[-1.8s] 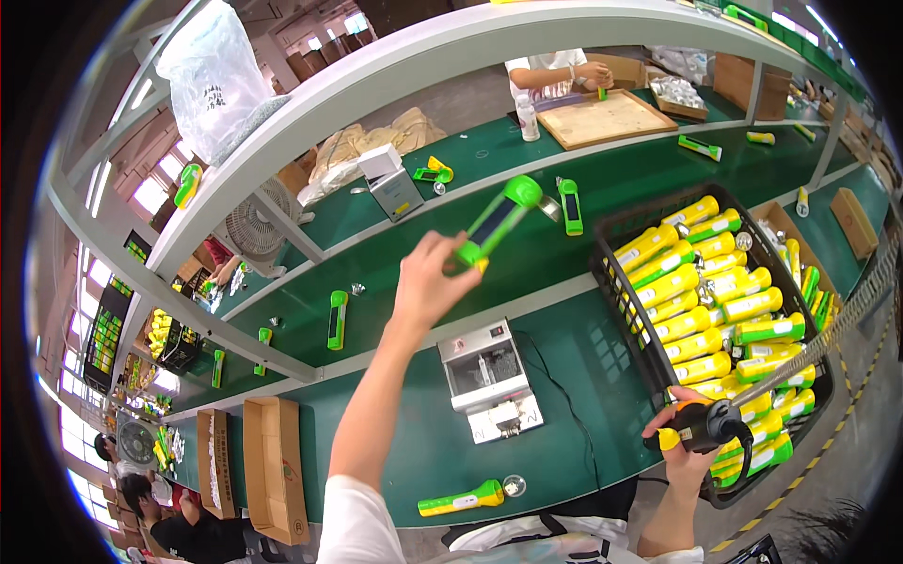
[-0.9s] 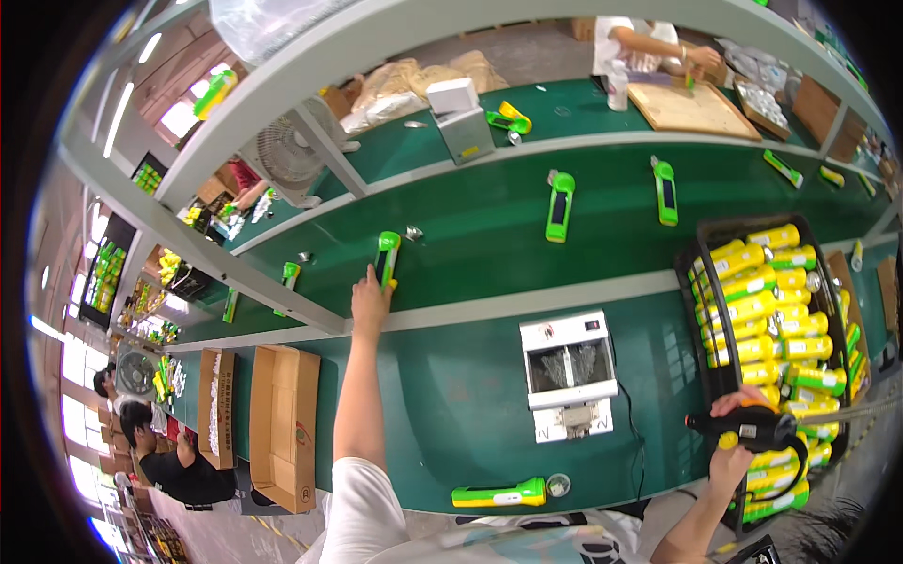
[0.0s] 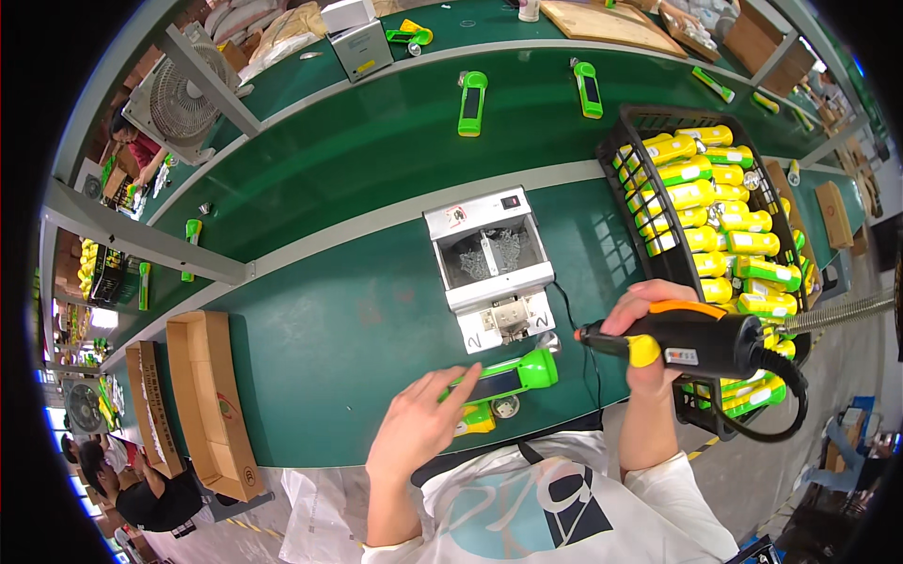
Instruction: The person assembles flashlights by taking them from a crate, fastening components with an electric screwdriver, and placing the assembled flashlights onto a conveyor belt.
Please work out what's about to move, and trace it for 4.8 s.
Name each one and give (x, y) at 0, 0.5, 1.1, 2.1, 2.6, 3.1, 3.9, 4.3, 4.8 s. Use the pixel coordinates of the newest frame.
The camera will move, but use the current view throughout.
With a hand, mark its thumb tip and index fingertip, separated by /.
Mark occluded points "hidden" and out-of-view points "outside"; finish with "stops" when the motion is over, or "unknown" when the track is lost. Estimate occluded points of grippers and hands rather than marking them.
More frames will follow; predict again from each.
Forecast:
green and yellow solar flashlight: (499, 379) (511, 370) (477, 369) (495, 365) (495, 364) (493, 364) (507, 367) (516, 366) (515, 367)
black and orange electric screwdriver: (684, 341) (624, 351) (597, 370) (604, 358) (580, 355) (571, 357) (599, 384) (598, 356) (587, 362)
left hand: (455, 411)/(476, 370) (482, 398)/(491, 365) (453, 396)/(458, 364) (472, 385)/(478, 361) (473, 385)/(478, 360) (474, 385)/(480, 361) (480, 393)/(492, 364) (491, 390)/(502, 361) (492, 390)/(500, 361)
right hand: (621, 342)/(621, 315) (571, 360)/(591, 287) (562, 394)/(579, 311) (565, 367)/(574, 307) (531, 364)/(557, 308) (514, 368)/(550, 316) (547, 399)/(566, 349) (585, 372)/(594, 300) (552, 370)/(573, 313)

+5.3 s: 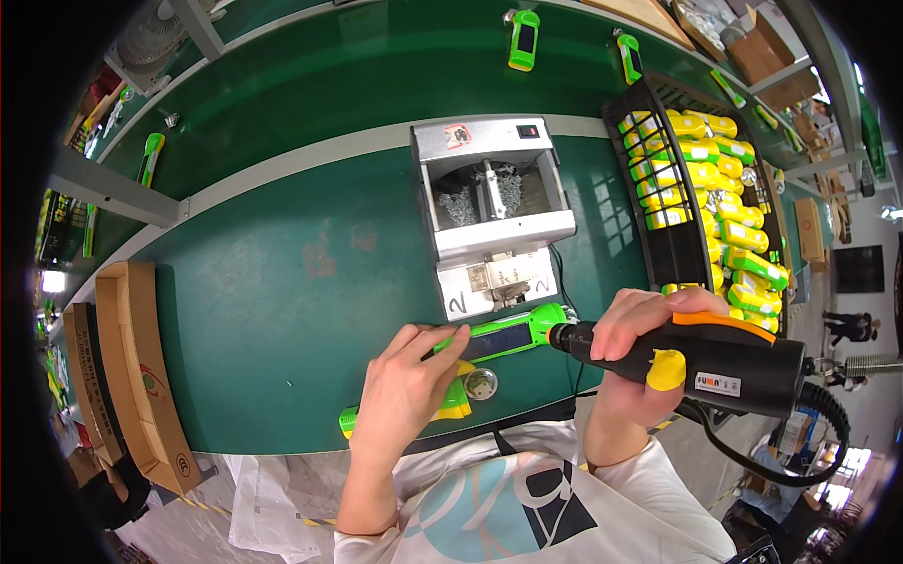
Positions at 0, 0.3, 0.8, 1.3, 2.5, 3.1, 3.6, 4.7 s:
black and orange electric screwdriver: (691, 361) (683, 368) (666, 373) (635, 391) (678, 336) (664, 339) (687, 351) (651, 316)
right hand: (673, 367)/(666, 290) (659, 370)/(663, 305) (626, 387)/(645, 318) (548, 390)/(597, 349) (646, 344)/(648, 263) (614, 345)/(632, 269) (677, 372)/(677, 267) (556, 288)/(600, 227)

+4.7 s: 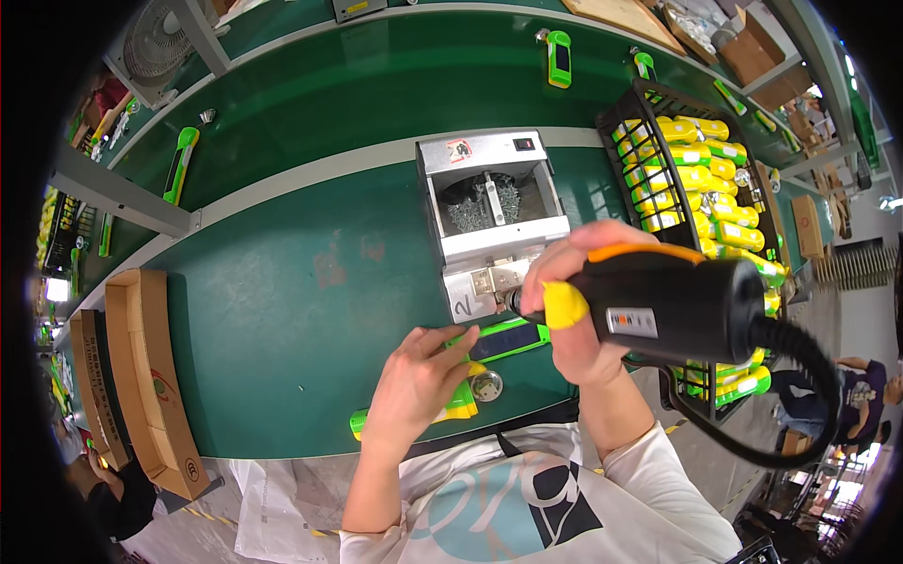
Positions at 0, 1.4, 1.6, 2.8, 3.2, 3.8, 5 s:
black and orange electric screwdriver: (639, 303) (566, 322) (561, 333) (665, 321) (661, 320) (656, 318) (665, 316)
right hand: (551, 281)/(589, 225) (475, 324)/(512, 283) (473, 329)/(510, 296) (621, 324)/(632, 259) (610, 321)/(628, 266) (602, 318)/(621, 266) (636, 318)/(630, 260)

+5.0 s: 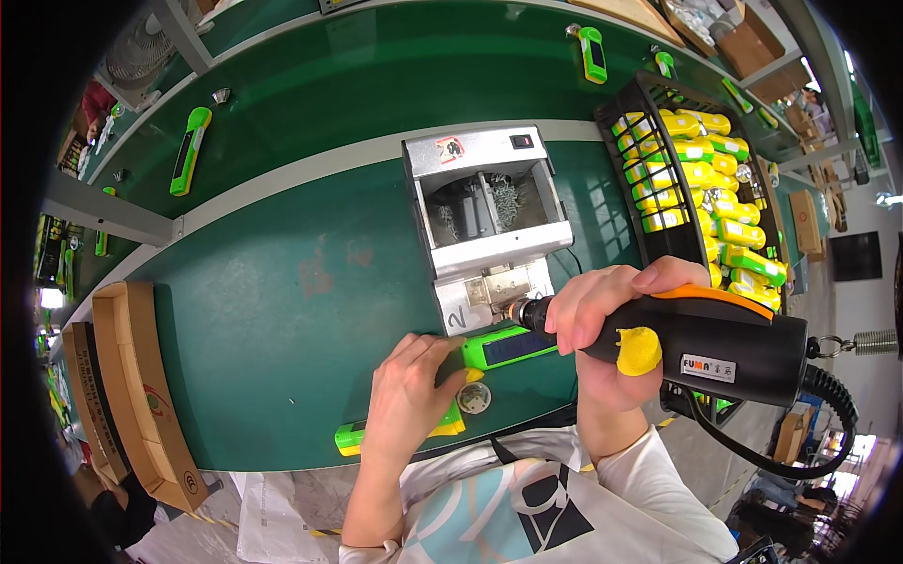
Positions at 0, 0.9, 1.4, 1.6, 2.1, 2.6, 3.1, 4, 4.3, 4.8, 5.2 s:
green and yellow solar flashlight: (515, 345) (515, 345) (513, 345) (512, 346) (521, 344) (521, 345) (522, 348) (528, 334) (523, 341) (518, 360) (251, 337)
black and orange electric screwdriver: (679, 343) (687, 369) (677, 342) (667, 348) (651, 408) (607, 409) (594, 421) (554, 389) (637, 410) (729, 393) (742, 380)
left hand: (460, 375)/(457, 343) (460, 376)/(461, 343) (461, 375)/(457, 344) (460, 376)/(458, 343) (457, 376)/(465, 339) (457, 379)/(471, 340) (460, 378)/(473, 343) (463, 347)/(472, 333) (471, 349)/(474, 335) (475, 387)/(478, 343) (278, 378)/(244, 339)
right hand: (649, 347)/(642, 279) (641, 411)/(671, 311) (650, 358)/(643, 273) (625, 359)/(631, 278) (591, 421)/(619, 342) (537, 420)/(567, 355) (526, 432)/(554, 371) (492, 388)/(520, 361) (598, 427)/(610, 356) (721, 408)/(718, 340) (726, 395)/(729, 335)

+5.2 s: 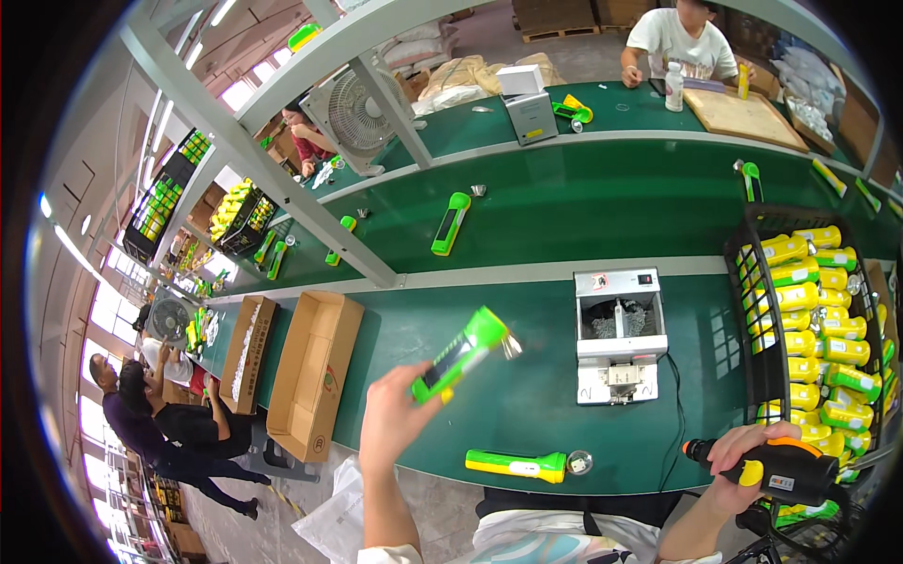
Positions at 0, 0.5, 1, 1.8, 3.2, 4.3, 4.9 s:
green and yellow solar flashlight: (454, 358) (546, 209) (560, 220) stops
green and yellow solar flashlight: (449, 224) (449, 224) (449, 224) (466, 265) (567, 423) (588, 423) (587, 422)
black and orange electric screwdriver: (773, 468) (766, 455) (773, 433) (770, 444) (686, 415) (673, 418) (647, 432)
left hand: (453, 395)/(440, 364) (545, 232)/(530, 223) (505, 285)/(503, 264) (449, 291)/(447, 257) (538, 444)/(558, 412) (565, 445)/(580, 416) (564, 444)/(579, 416)
right hand: (752, 475)/(773, 430) (745, 457)/(762, 418) (757, 444)/(774, 382) (759, 446)/(774, 405) (656, 418)/(684, 367) (638, 412)/(665, 377) (596, 424)/(638, 397)

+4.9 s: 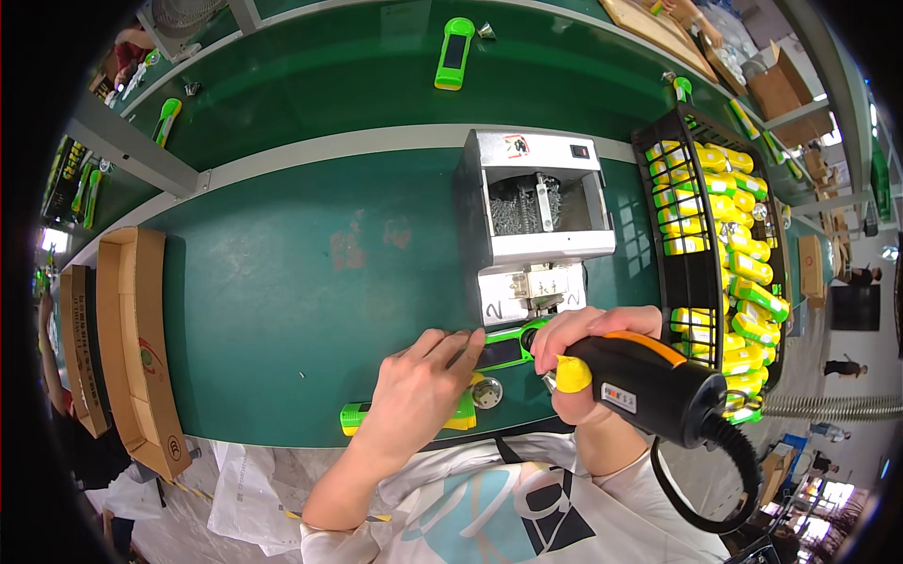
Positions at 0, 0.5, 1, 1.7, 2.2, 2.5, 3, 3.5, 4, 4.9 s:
green and yellow solar flashlight: (499, 350) (501, 353) (501, 356) (501, 357) (506, 350) (508, 348) (504, 350) (504, 351) (512, 350) (535, 356)
black and orange electric screwdriver: (632, 378) (612, 379) (731, 359) (685, 381) (687, 388) (673, 374) (645, 400) (628, 411) (722, 361) (694, 383)
left hand: (463, 374)/(475, 336) (461, 372)/(475, 334) (465, 375)/(479, 337) (466, 374)/(480, 337) (466, 370)/(481, 332) (468, 370)/(483, 330) (472, 368)/(486, 330) (468, 366)/(486, 327) (474, 366)/(490, 327) (484, 371)/(489, 340)
right hand: (553, 374)/(600, 323) (538, 351)/(583, 325) (703, 358)/(720, 283) (626, 363)/(660, 297) (647, 388)/(660, 330) (623, 368)/(646, 319) (576, 404)/(629, 341) (558, 403)/(606, 359) (699, 364)/(715, 275) (630, 378)/(670, 312)

